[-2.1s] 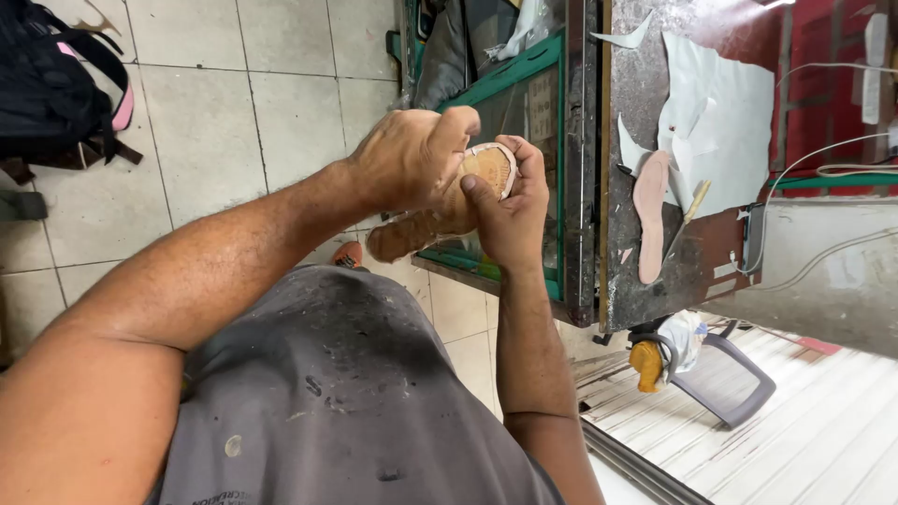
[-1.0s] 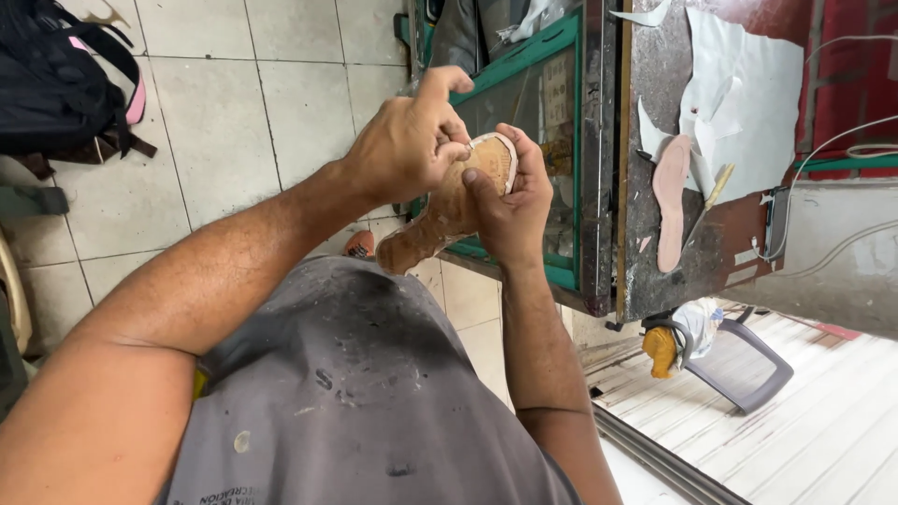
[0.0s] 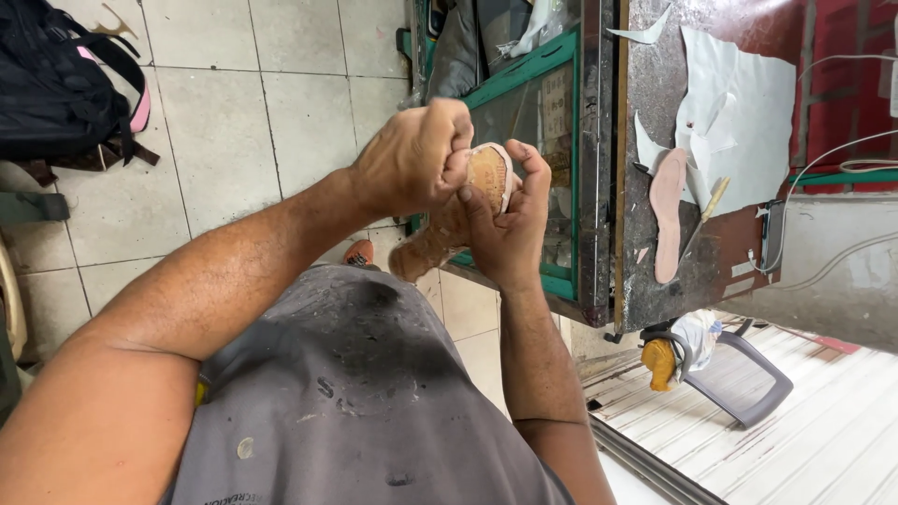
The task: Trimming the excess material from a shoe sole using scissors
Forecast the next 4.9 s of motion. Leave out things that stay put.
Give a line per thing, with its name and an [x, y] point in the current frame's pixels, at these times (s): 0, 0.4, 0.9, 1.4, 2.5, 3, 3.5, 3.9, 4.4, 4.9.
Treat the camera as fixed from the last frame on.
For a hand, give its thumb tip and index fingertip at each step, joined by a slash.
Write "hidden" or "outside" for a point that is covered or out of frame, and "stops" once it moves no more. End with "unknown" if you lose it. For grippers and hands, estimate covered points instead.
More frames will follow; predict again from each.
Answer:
tan shoe sole with pale trim: [449, 224] [449, 227] [449, 222] [455, 207] [451, 191] [394, 208] [392, 185] [333, 196] [358, 84] outside
left hand: [466, 149]/[460, 133] [468, 154]/[472, 108] [403, 61]/[398, 80] [476, 204]/[481, 192] [467, 178]/[465, 175] [423, 152]/[428, 157] [386, 138]/[415, 144] [344, 137]/[348, 119] [329, 59]/[344, 30] outside
right hand: [473, 187]/[524, 138] [470, 191]/[508, 154] [475, 203]/[512, 163] [484, 195]/[556, 164] [481, 173]/[490, 161] [446, 187]/[465, 165] [426, 178]/[433, 159] [362, 183]/[380, 166] [387, 48]/[400, 41] outside

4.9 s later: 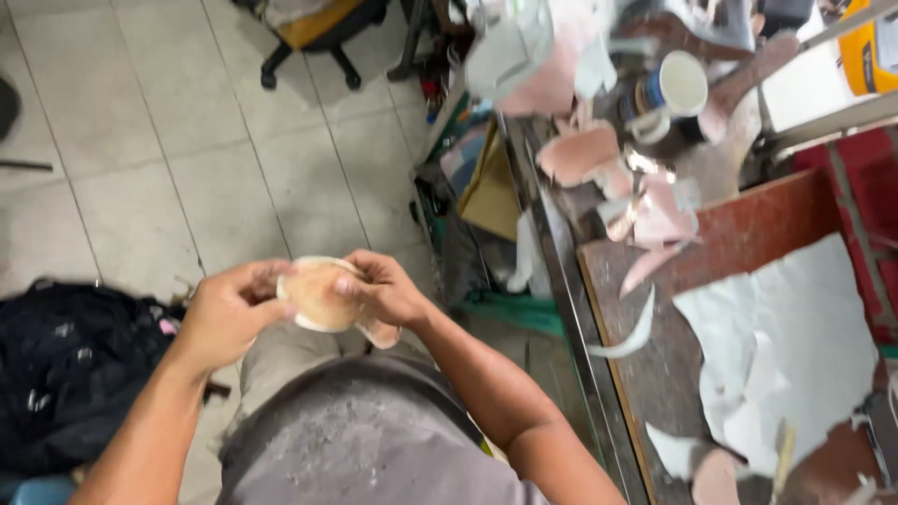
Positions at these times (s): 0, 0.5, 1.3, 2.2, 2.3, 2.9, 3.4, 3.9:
tan shoe sole with pale trim: [334, 299] [232, 75] outside outside outside outside outside outside
left hand: [294, 310]/[290, 270] [208, 97]/[206, 59] outside outside outside outside outside outside
right hand: [334, 286]/[335, 276] [207, 44]/[217, 39] outside outside outside outside outside outside

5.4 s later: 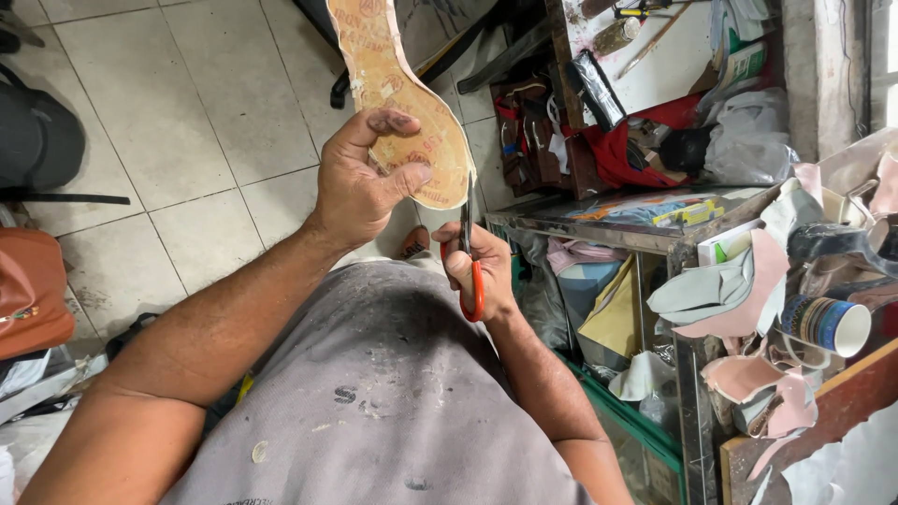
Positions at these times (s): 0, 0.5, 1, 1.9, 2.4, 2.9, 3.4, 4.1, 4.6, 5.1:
tan shoe sole with pale trim: [386, 84] [399, 99] [382, 107] [462, 140] [434, 119] [441, 135] [441, 142] [440, 150] [442, 158] [450, 168]
red-handled scissors: [466, 245] [478, 260] [492, 255] [475, 225] [493, 273] [493, 272] [489, 273] [490, 274] [490, 274] [497, 274]
left hand: [420, 165]/[403, 126] [436, 171]/[416, 133] [419, 144]/[418, 131] [477, 190]/[452, 210] [463, 176]/[461, 159] [467, 197]/[468, 180] [463, 204]/[467, 183] [464, 215]/[466, 194] [461, 222]/[461, 199] [467, 237]/[471, 214]
right hand: [449, 255]/[438, 238] [476, 275]/[445, 247] [465, 259]/[464, 241] [504, 261]/[482, 241] [485, 285]/[464, 258] [481, 273]/[473, 252] [485, 277]/[462, 263] [482, 280]/[461, 269] [480, 278]/[464, 272] [482, 277]/[475, 281]

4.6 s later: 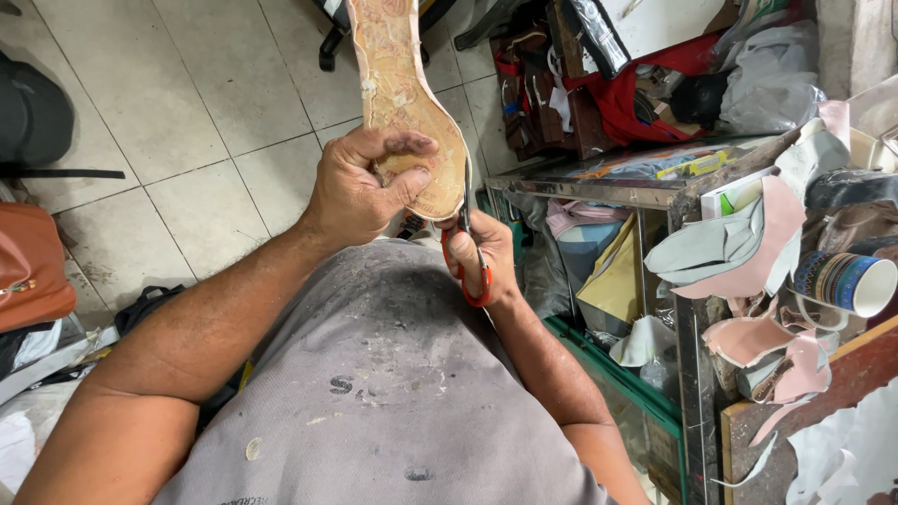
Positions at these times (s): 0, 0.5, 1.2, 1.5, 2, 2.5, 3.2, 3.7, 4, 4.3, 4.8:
tan shoe sole with pale trim: [398, 95] [409, 107] [414, 110] [413, 109] [409, 107] [413, 115] [427, 118] [429, 127] [413, 149] [417, 149] [422, 153]
red-handled scissors: [466, 230] [474, 231] [474, 233] [473, 238] [472, 238] [475, 235] [480, 236] [479, 240] [468, 253] stops
left hand: [425, 170]/[424, 144] [432, 187]/[435, 160] [430, 193]/[433, 166] [435, 190]/[436, 165] [431, 187]/[432, 162] [429, 194]/[434, 167] [428, 205]/[439, 182] [423, 216]/[456, 153] [426, 170]/[410, 143] [428, 167]/[394, 140] [439, 171]/[408, 141]
right hand: [453, 234]/[440, 230] [456, 233]/[451, 239] [458, 240]/[457, 249] [462, 249]/[451, 242] [447, 248]/[446, 240] [450, 245]/[454, 236] [448, 244]/[452, 232] [448, 251]/[456, 241] [439, 269]/[459, 265] [448, 260]/[468, 270] [464, 264]/[466, 270]

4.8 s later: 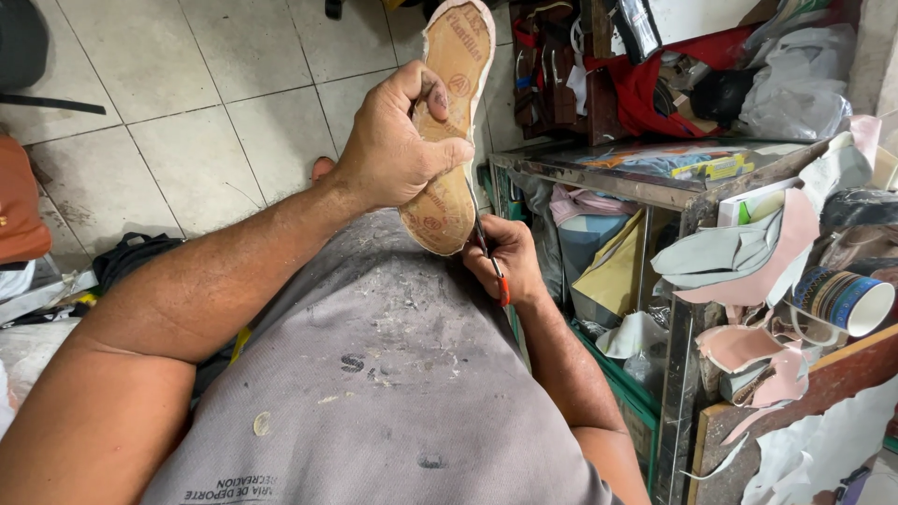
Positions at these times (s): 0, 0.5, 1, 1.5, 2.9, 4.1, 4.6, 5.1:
tan shoe sole with pale trim: [446, 129] [448, 130] [453, 138] [468, 147] [476, 162] [457, 188] [461, 191] [465, 203]
red-handled scissors: [484, 244] [484, 243] [491, 241] [515, 263] [519, 274] [517, 286] [510, 287] hidden
left hand: [462, 150]/[434, 115] [465, 147]/[437, 115] [446, 166]/[471, 98] [466, 171]/[485, 101] [484, 187]/[489, 119] [482, 156]/[477, 146] [478, 153]/[485, 146] [474, 193]/[493, 157]
right hand: [473, 249]/[476, 255] [465, 243]/[479, 255] [455, 245]/[469, 245] [474, 238]/[479, 251] [476, 243]/[483, 232] [465, 253]/[467, 255] [468, 248]/[465, 252] [468, 247]/[474, 249]

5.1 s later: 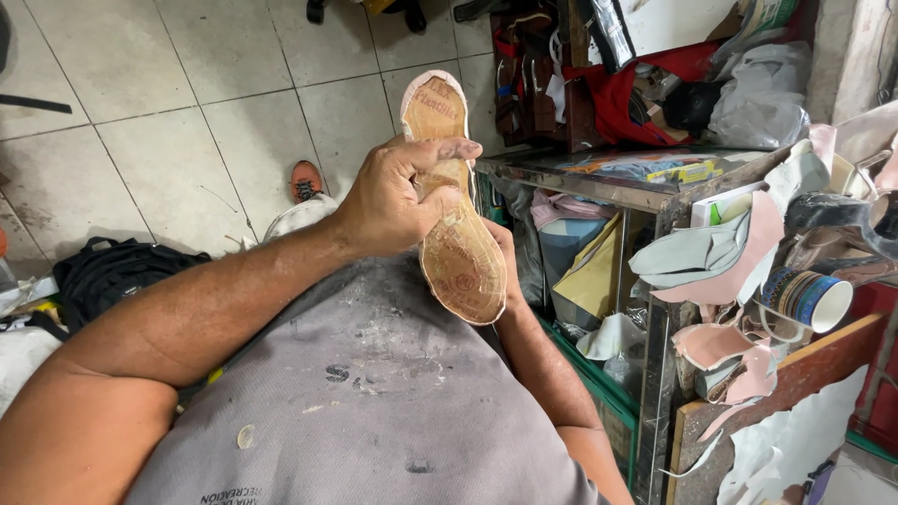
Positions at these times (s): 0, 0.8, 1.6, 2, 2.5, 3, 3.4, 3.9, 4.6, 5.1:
tan shoe sole with pale trim: [448, 201] [449, 215] [450, 228] [450, 234] [454, 232] [456, 227] [459, 233] [464, 233] [469, 192] [466, 187]
red-handled scissors: hidden hidden hidden [475, 219] [479, 218] [483, 209] [490, 214] [506, 209] [540, 196] [537, 196]
left hand: [457, 190]/[476, 155] [457, 208]/[470, 154] [469, 224]/[483, 128] [466, 196]/[471, 140] [464, 202]/[479, 134] [468, 170]/[486, 123] [474, 178]/[495, 127] [486, 181]/[512, 124] [523, 113]/[535, 69] [544, 77]/[529, 103]
right hand: [451, 248]/[456, 249] [455, 246]/[461, 247] [442, 233]/[451, 241] [445, 240]/[456, 235] [450, 230]/[461, 222] [452, 223]/[464, 225] [457, 219]/[471, 224] [474, 211]/[488, 216] [493, 191]/[514, 200] [487, 188]/[504, 193]

